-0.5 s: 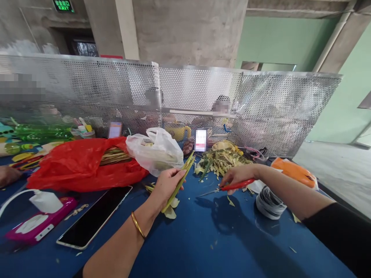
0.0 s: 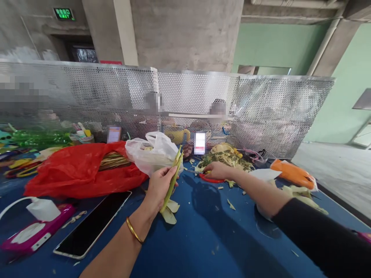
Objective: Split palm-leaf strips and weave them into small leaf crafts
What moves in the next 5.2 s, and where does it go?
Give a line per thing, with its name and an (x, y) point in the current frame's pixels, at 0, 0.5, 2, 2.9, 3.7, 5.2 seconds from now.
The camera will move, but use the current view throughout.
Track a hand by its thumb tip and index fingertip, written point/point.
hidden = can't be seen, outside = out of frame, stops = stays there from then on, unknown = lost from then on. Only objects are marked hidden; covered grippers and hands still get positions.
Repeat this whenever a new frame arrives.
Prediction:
red and yellow handled scissors: (209, 177) (204, 171) (250, 173) (234, 199) stops
yellow-green palm leaf strip: (173, 183) (174, 183) (180, 190) (209, 206) (215, 204) (196, 196)
left hand: (180, 165)/(178, 173) (181, 167)/(181, 175) (189, 173)/(187, 182) (213, 189)/(208, 194) (212, 185)/(212, 191) (212, 192)/(207, 195)
right hand: (204, 179)/(204, 177) (204, 171)/(206, 167) (246, 179)/(242, 177) (204, 207)/(214, 212) (212, 201)/(217, 208) (215, 195)/(209, 197)

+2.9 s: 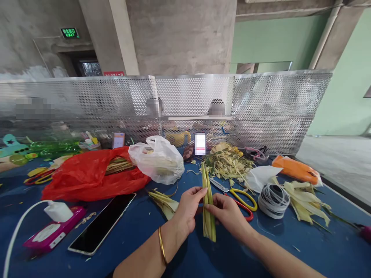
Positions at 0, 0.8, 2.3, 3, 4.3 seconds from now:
yellow-green palm leaf strip: (208, 204) (213, 202) (195, 194) (194, 199) (200, 209)
olive-green outer leaf piece: hidden hidden (213, 200) (230, 198) (338, 189)
left hand: (210, 187)/(207, 192) (210, 184)/(211, 190) (210, 190)/(205, 193) (204, 177)/(209, 191) (217, 194)/(216, 200)
right hand: (203, 205)/(213, 210) (211, 198)/(216, 206) (212, 193)/(208, 195) (225, 193)/(225, 197) (364, 151)/(338, 156)

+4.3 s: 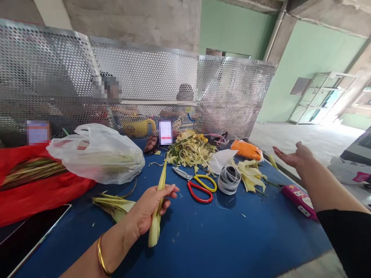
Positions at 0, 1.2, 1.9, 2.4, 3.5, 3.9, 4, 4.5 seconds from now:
yellow-green palm leaf strip: (158, 205) (165, 185) (167, 187) (171, 190) (178, 187) (179, 186) stops
left hand: (177, 185)/(177, 190) (168, 181)/(172, 183) (172, 182)/(173, 182) (176, 183)/(175, 187) (176, 179)/(178, 194) (177, 188)/(174, 193) (176, 188)/(175, 191) (173, 187)/(176, 188)
right hand: (290, 131)/(275, 136) (177, 173)/(183, 180) (172, 174)/(175, 175) (171, 180)/(175, 183) (178, 180)/(181, 179) (177, 178)/(180, 176) stops

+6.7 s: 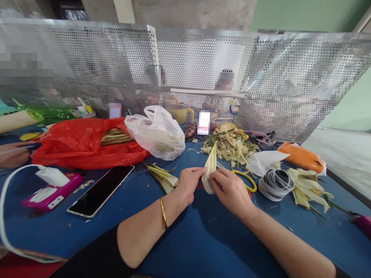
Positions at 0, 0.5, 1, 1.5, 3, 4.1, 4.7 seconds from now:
yellow-green palm leaf strip: (210, 168) (211, 165) (219, 159) (236, 150) (201, 156) (208, 184) (204, 189)
pale inner leaf piece: hidden (267, 148) (305, 184) stops
left hand: (210, 167)/(210, 171) (207, 168)/(208, 169) (212, 165)/(213, 170) (227, 156)/(226, 162) (198, 149)/(199, 157) (216, 168)/(217, 170) (219, 170)/(213, 169)
right hand: (211, 178)/(208, 182) (291, 147)/(294, 149) (310, 181)/(312, 185) (238, 137)/(244, 143) (231, 161)/(232, 158) (221, 168)/(219, 156) (219, 167)/(219, 168)

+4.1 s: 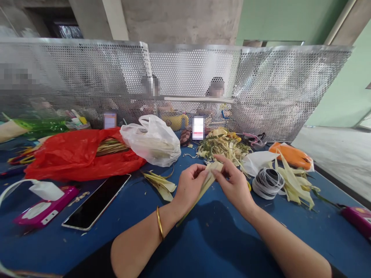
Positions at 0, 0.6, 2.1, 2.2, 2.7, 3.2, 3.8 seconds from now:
yellow-green palm leaf strip: (203, 186) (200, 192) (216, 178) (212, 178) (205, 177) (205, 176) (213, 176)
left hand: (210, 171)/(211, 172) (212, 172)/(208, 171) (226, 167)/(222, 175) (219, 167)/(216, 175) (209, 168)/(207, 177) (208, 170)/(205, 179) (212, 178)/(209, 186)
right hand: (215, 171)/(213, 159) (213, 169)/(213, 170) (226, 162)/(228, 159) (222, 166)/(224, 160) (215, 170)/(216, 172) (214, 171)/(221, 174) (223, 165)/(222, 172)

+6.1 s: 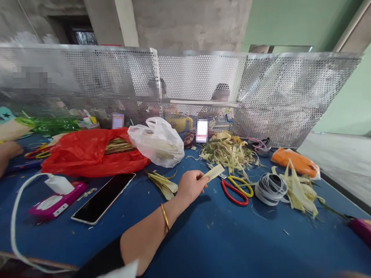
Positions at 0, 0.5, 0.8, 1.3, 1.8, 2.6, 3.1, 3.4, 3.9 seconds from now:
yellow-green palm leaf strip: (208, 177) (208, 173) (211, 173) (242, 175) (206, 172) (191, 163) (195, 163) (218, 186) (210, 207)
white tissue sheet: hidden (254, 165) (263, 168) stops
left hand: (207, 177)/(206, 185) (207, 174)/(207, 182) (213, 174)/(213, 183) (206, 168)/(209, 174) (209, 172)/(207, 179) (191, 159)/(191, 167) (195, 161)/(194, 168) (218, 185)/(213, 193) (214, 174)/(210, 175)

